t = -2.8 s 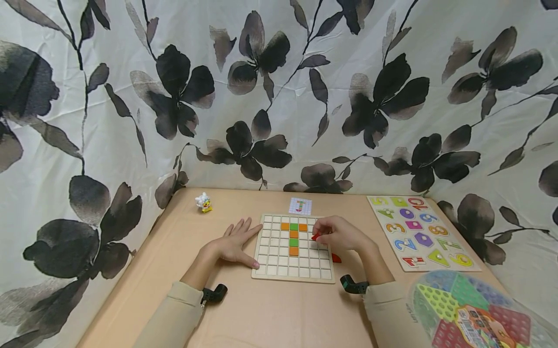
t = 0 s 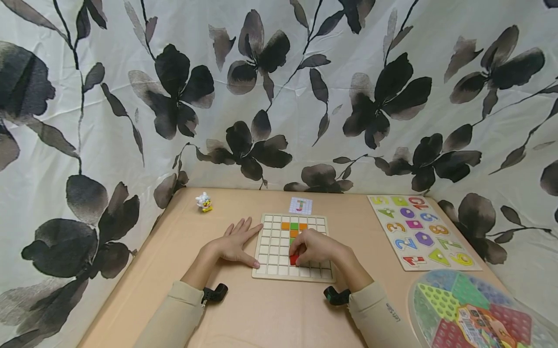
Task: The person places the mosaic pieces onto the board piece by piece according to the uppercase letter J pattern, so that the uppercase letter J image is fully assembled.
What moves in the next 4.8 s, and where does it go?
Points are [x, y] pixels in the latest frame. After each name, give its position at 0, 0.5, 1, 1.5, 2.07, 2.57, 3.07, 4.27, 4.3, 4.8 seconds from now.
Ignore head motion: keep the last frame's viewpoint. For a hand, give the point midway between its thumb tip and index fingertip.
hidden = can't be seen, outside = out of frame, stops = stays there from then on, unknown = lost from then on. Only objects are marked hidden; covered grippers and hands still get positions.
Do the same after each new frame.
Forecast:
right hand: [291, 262] [291, 262] [290, 261] [290, 262] [290, 261] [299, 243] [314, 234] [334, 251] [334, 251] [335, 256]

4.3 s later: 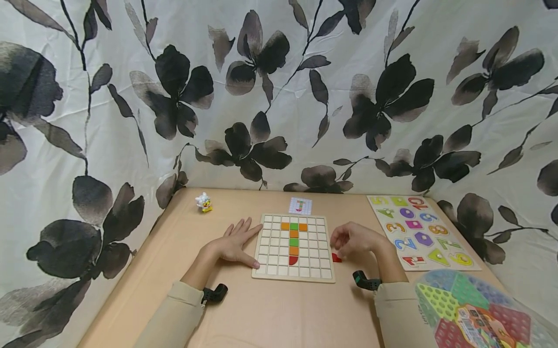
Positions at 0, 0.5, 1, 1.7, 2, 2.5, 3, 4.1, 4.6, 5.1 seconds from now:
red quarter-circle mosaic piece: [336, 258] [336, 258] [337, 256] [337, 255] [337, 255] [335, 249] [327, 244] [307, 242] [298, 242] [289, 245]
right hand: [334, 252] [335, 257] [335, 257] [336, 258] [336, 258] [333, 251] [324, 246] [303, 242] [294, 243] [288, 246]

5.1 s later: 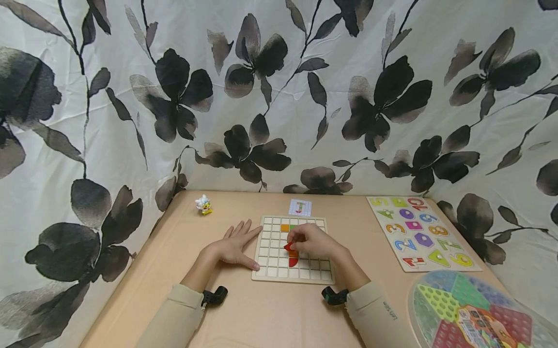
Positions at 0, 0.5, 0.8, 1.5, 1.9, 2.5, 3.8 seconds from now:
red quarter-circle mosaic piece: [289, 247] [284, 249] [282, 250] [280, 253] [283, 256] [284, 262] hidden
right hand: [288, 248] [283, 251] [279, 251] [276, 252] [278, 255] [280, 261] unknown

